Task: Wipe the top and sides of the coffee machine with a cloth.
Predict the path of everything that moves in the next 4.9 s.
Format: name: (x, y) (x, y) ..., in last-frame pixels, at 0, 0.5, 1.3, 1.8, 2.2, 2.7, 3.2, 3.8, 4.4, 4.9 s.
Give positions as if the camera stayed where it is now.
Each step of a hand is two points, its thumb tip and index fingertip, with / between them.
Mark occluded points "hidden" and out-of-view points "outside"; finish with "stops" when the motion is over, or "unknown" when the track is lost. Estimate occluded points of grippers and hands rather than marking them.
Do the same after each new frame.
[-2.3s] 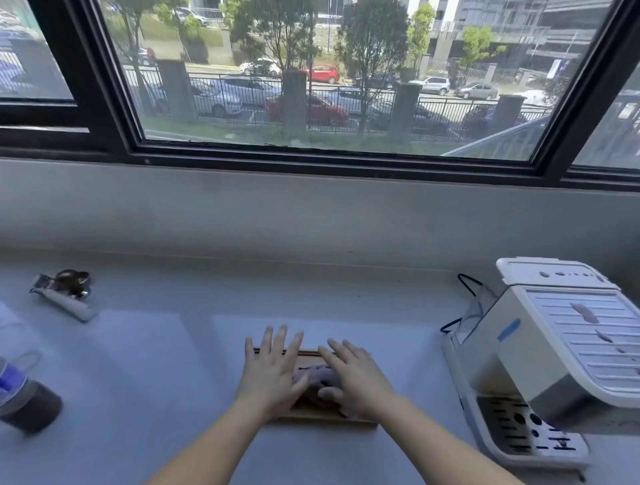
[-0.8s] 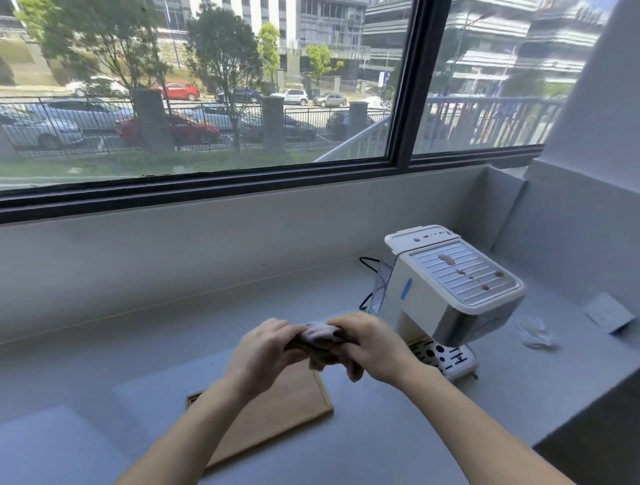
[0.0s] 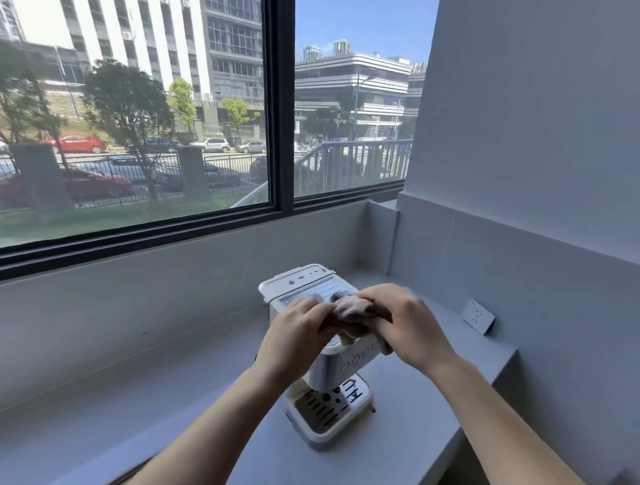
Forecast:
gray-purple cloth: (354, 315) (357, 334) (375, 312) (345, 316) (346, 308) (343, 308) (328, 302) (330, 295) (333, 296) (329, 302)
left hand: (341, 322)/(334, 312) (350, 348)/(345, 327) (343, 336)/(340, 335) (343, 334)/(340, 334) (343, 334)/(339, 335) (342, 335)/(338, 337) (341, 334)/(337, 339) (343, 335)/(338, 338) (342, 345)/(329, 333) (343, 346)/(327, 332)
right hand: (369, 320)/(356, 299) (347, 339)/(342, 320) (367, 302)/(364, 301) (342, 319)/(332, 314) (337, 308)/(333, 302) (338, 310)/(336, 309) (323, 302)/(320, 303) (327, 293)/(327, 296) (331, 297)/(327, 296) (330, 303)/(322, 300)

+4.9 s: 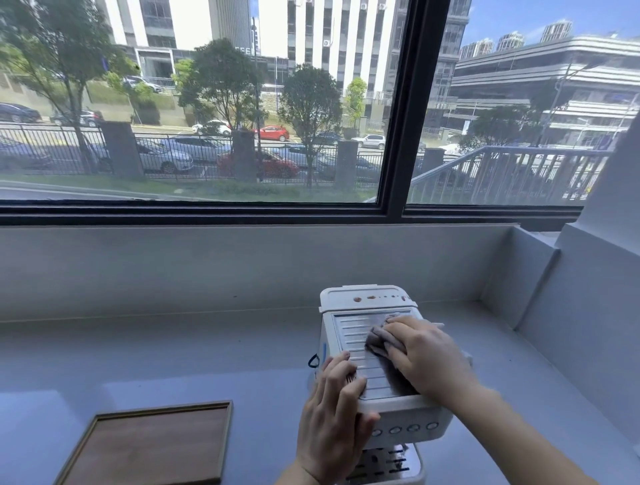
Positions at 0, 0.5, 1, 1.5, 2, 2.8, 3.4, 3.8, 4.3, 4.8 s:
gray-purple cloth: (386, 341) (345, 338) (408, 342) (412, 334) (394, 357) (376, 299) (362, 297) (407, 289) (371, 288) (391, 290)
left hand: (374, 407)/(365, 378) (371, 408)/(365, 375) (373, 403)/(366, 377) (373, 405)/(366, 384) (415, 386)/(410, 327) (376, 303)/(375, 282) (357, 303)/(356, 286) (400, 285)/(404, 271) (366, 291)/(366, 282) (386, 290)/(382, 285)
right hand: (387, 342)/(381, 334) (342, 335)/(337, 330) (412, 346)/(406, 339) (414, 335)/(417, 333) (386, 374)/(409, 323) (390, 371)/(419, 315) (389, 367)/(413, 318) stops

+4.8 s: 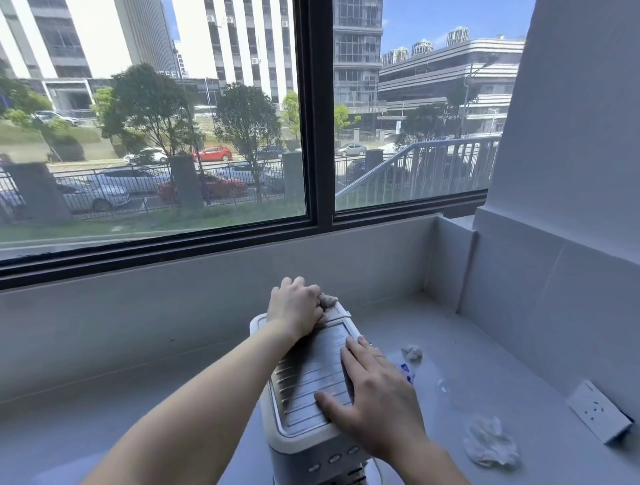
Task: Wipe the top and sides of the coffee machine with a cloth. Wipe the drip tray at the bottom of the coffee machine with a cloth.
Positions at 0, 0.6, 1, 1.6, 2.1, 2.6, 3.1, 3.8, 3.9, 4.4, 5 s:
gray-purple cloth: (323, 304) (297, 313) (281, 350) (314, 414) (306, 418) (373, 417) (383, 387) (394, 462) (409, 470) outside outside
left hand: (317, 306)/(314, 301) (292, 312)/(289, 308) (272, 358)/(273, 351) (305, 436)/(300, 423) (299, 438)/(293, 431) (364, 372)/(357, 387) (341, 394)/(329, 371) (336, 395)/(323, 370) (336, 396)/(324, 371) (287, 481)/(273, 434) outside
right hand: (319, 393)/(340, 331) (319, 392)/(339, 333) (322, 390)/(339, 338) (337, 372)/(340, 344) (345, 367)/(342, 346) (365, 360)/(350, 342) (368, 361)/(371, 357) (398, 412)/(395, 427) (405, 415)/(401, 428) outside outside

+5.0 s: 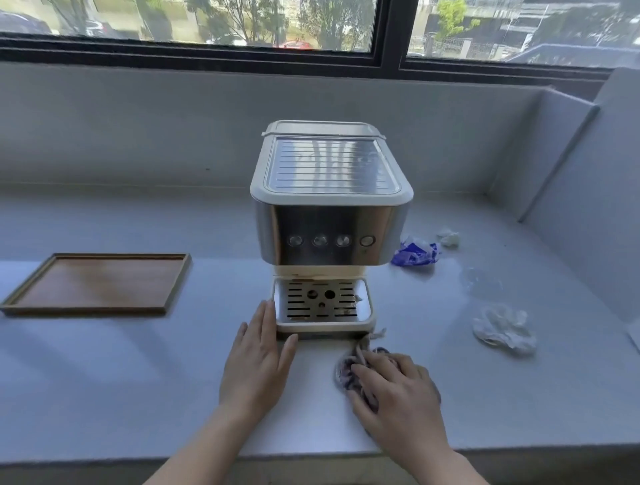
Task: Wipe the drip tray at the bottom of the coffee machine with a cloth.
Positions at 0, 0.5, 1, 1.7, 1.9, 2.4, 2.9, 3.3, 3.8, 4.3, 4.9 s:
gray-purple cloth: (362, 373) (373, 372) (379, 354) (331, 369) (327, 370) (395, 322) (353, 298) (349, 292) (319, 306) (310, 315) (346, 301)
right hand: (357, 393)/(359, 376) (371, 387)/(372, 368) (369, 374)/(381, 350) (324, 392)/(326, 362) (323, 391)/(322, 366) (389, 324)/(386, 311) (357, 304)/(355, 304) (355, 294)/(358, 302) (324, 328)/(325, 320) (316, 338)/(303, 318) (349, 292)/(364, 303)

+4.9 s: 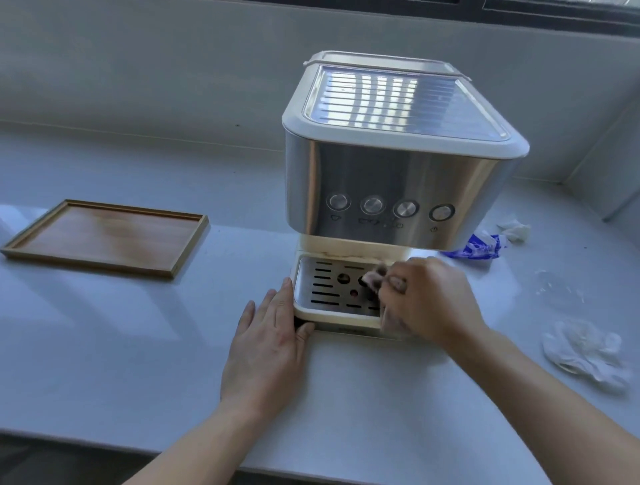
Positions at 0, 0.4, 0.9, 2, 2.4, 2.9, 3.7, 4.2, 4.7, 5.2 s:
gray-purple cloth: (387, 292) (380, 296) (377, 284) (346, 272) (302, 269) (368, 272) (396, 270) (389, 293) (306, 274) (322, 269)
left hand: (306, 319)/(284, 278) (305, 319)/(284, 278) (306, 320)/(284, 277) (306, 320)/(284, 278) (303, 320)/(283, 277) (304, 320)/(282, 279) (305, 321)/(284, 279) (304, 320)/(282, 277) (295, 330)/(275, 268) (323, 263)/(304, 253)
right hand: (392, 281)/(411, 297) (377, 326)/(380, 270) (363, 299)/(389, 270) (343, 277)/(350, 270) (292, 260)/(307, 257) (371, 279)/(380, 273) (400, 273)/(403, 269) (393, 310)/(396, 296) (303, 293)/(303, 256) (370, 297)/(378, 281)

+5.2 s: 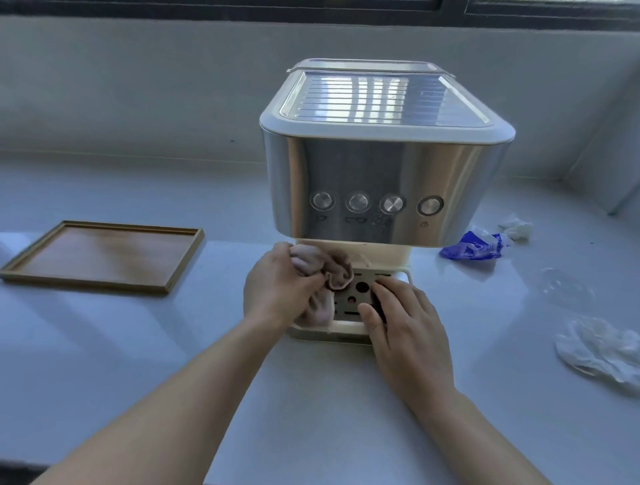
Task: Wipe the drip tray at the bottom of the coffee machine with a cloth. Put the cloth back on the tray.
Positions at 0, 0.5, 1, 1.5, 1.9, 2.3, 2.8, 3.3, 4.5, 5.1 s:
gray-purple cloth: (319, 277) (279, 271) (324, 374) (455, 401) (441, 301) (445, 356) (339, 380) (332, 394) outside (17, 350)
left hand: (320, 270)/(300, 261) (268, 272)/(271, 271) (323, 393)/(299, 362) (471, 430)/(432, 332) (335, 352)/(313, 296) (329, 352)/(310, 294) (294, 403)/(303, 320) (320, 406)/(328, 344) outside outside/(25, 320)
right hand: (368, 303)/(377, 287) (372, 300)/(376, 288) (379, 300)/(376, 289) (455, 438)/(452, 356) (459, 314)/(437, 264) (450, 391)/(431, 344) (347, 412)/(343, 366) (338, 417)/(332, 341) (21, 337)/(11, 298) (31, 364)/(41, 313)

